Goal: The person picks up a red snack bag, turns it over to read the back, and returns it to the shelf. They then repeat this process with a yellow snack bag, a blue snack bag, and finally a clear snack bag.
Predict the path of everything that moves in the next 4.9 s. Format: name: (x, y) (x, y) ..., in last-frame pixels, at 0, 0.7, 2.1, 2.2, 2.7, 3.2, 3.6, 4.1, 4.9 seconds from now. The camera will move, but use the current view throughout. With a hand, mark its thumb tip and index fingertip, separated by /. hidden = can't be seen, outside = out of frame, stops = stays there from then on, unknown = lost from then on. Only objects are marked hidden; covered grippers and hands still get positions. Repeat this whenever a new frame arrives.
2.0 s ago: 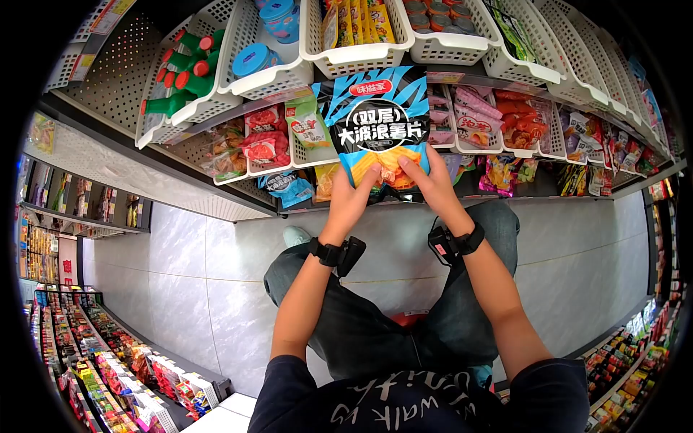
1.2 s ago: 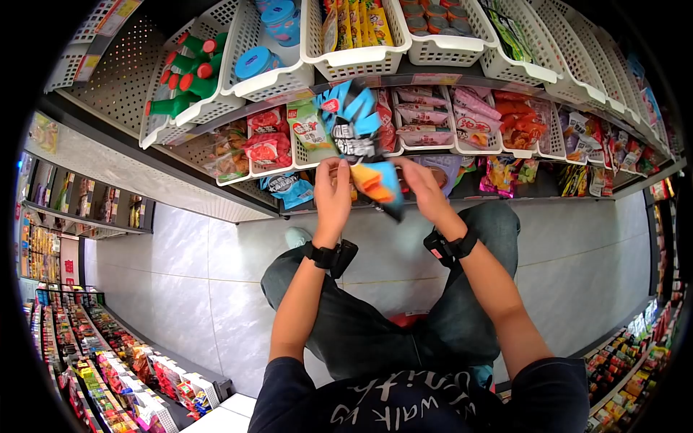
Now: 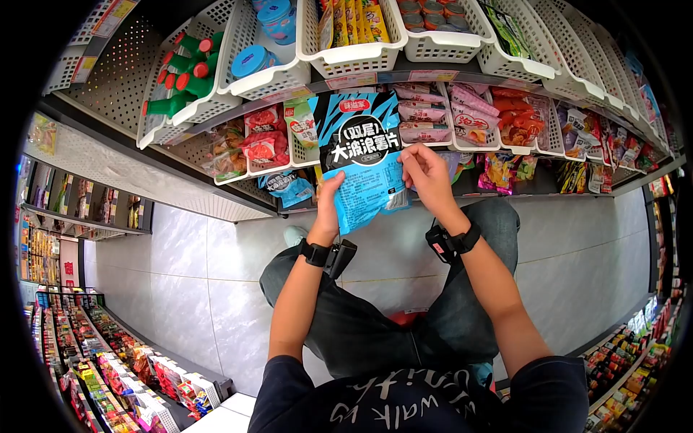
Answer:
blue and black potato chip bag: (362, 155) (362, 157) (363, 168) (361, 167) (392, 152) stops
left hand: (338, 171)/(360, 168) (337, 171)/(363, 168) (345, 178)/(375, 177) (344, 175)/(374, 175) (367, 185)/(359, 155) (369, 183)/(374, 181) stops
right hand: (404, 156)/(400, 162) (400, 158)/(399, 163) (395, 164)/(398, 166) (392, 166)/(394, 164) (417, 154)/(390, 156) (424, 169)/(405, 162) (427, 164)/(403, 160) (423, 159)/(401, 159) (429, 162)/(404, 164)

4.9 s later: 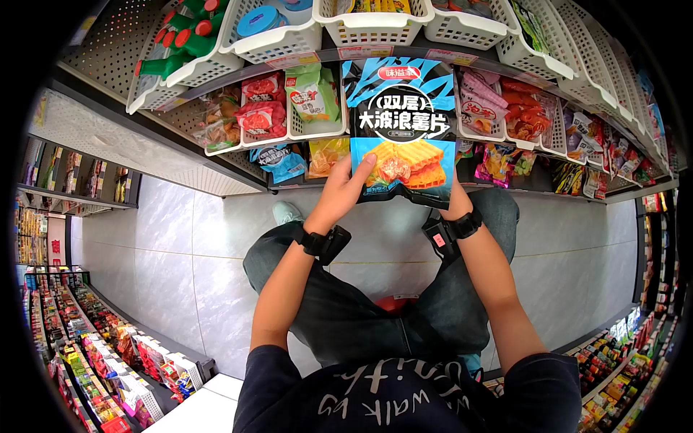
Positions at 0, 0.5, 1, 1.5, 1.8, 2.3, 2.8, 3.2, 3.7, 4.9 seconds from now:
blue and black potato chip bag: (402, 130) (401, 130) (383, 128) (352, 203) (296, 197) (268, 162) (270, 161) (275, 164) stops
clear snack bag with green label: (220, 132) (220, 132) (220, 132) (220, 132) (220, 132) (220, 132) (220, 132) (220, 132) (220, 132) (317, 173)
left hand: (373, 157)/(380, 158) (372, 159)/(377, 157) (351, 167)/(358, 175) (278, 188)/(256, 173) (295, 198)/(286, 182) (274, 203)/(271, 191) (271, 206)/(268, 196) (267, 197)/(267, 190) (244, 192)/(251, 189) (241, 193)/(238, 178)
right hand: (435, 145)/(409, 144) (434, 143)/(405, 143) (434, 124)/(409, 121) (373, 212)/(372, 208) (314, 202)/(312, 195) (280, 170)/(283, 165) (283, 166)/(284, 158) (294, 170)/(299, 160) (226, 155)/(224, 147) (298, 139)/(300, 137)

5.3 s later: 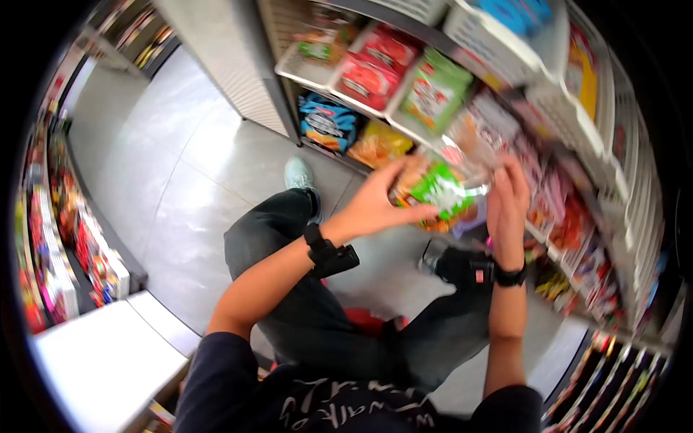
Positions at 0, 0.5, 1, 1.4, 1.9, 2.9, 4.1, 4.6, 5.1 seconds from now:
clear snack bag with green label: (442, 186) (492, 196) (504, 179) (485, 175) (469, 173) stops
left hand: (431, 211)/(424, 164) (487, 198)/(487, 182) (493, 171)/(501, 168) (478, 171)/(486, 166) (462, 169)/(470, 167) (455, 167)/(462, 165) (459, 169)/(464, 162) (461, 169)/(466, 164) unknown
right hand: (490, 175)/(493, 158) (501, 222)/(525, 190) (528, 202)/(543, 182) (511, 198)/(527, 177) (495, 195)/(508, 172) (490, 193)/(502, 171) stops

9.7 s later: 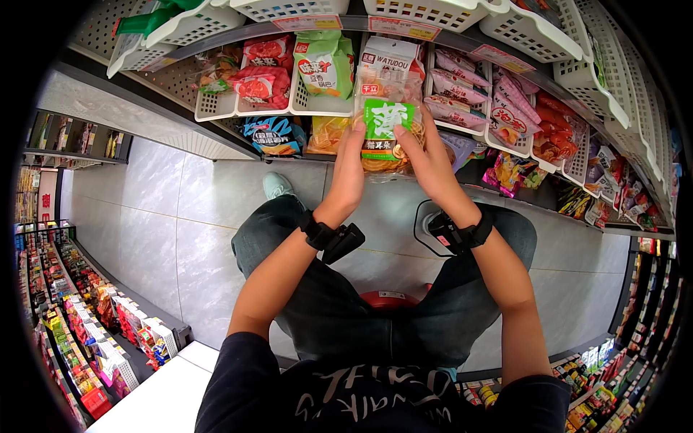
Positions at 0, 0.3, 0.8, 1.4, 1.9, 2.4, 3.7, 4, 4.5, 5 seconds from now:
clear snack bag with green label: (388, 119) (388, 119) (388, 119) (388, 119) (385, 118) (350, 110) (354, 132) (364, 134) (356, 137) (354, 136)
right hand: (398, 130)/(412, 104) (398, 130)/(412, 103) (398, 130)/(413, 104) (398, 130)/(414, 104) (395, 128)/(408, 101) (362, 114)/(379, 87) (361, 147)/(367, 108) (370, 142)/(375, 117) (360, 144)/(364, 120) (359, 146)/(364, 118)

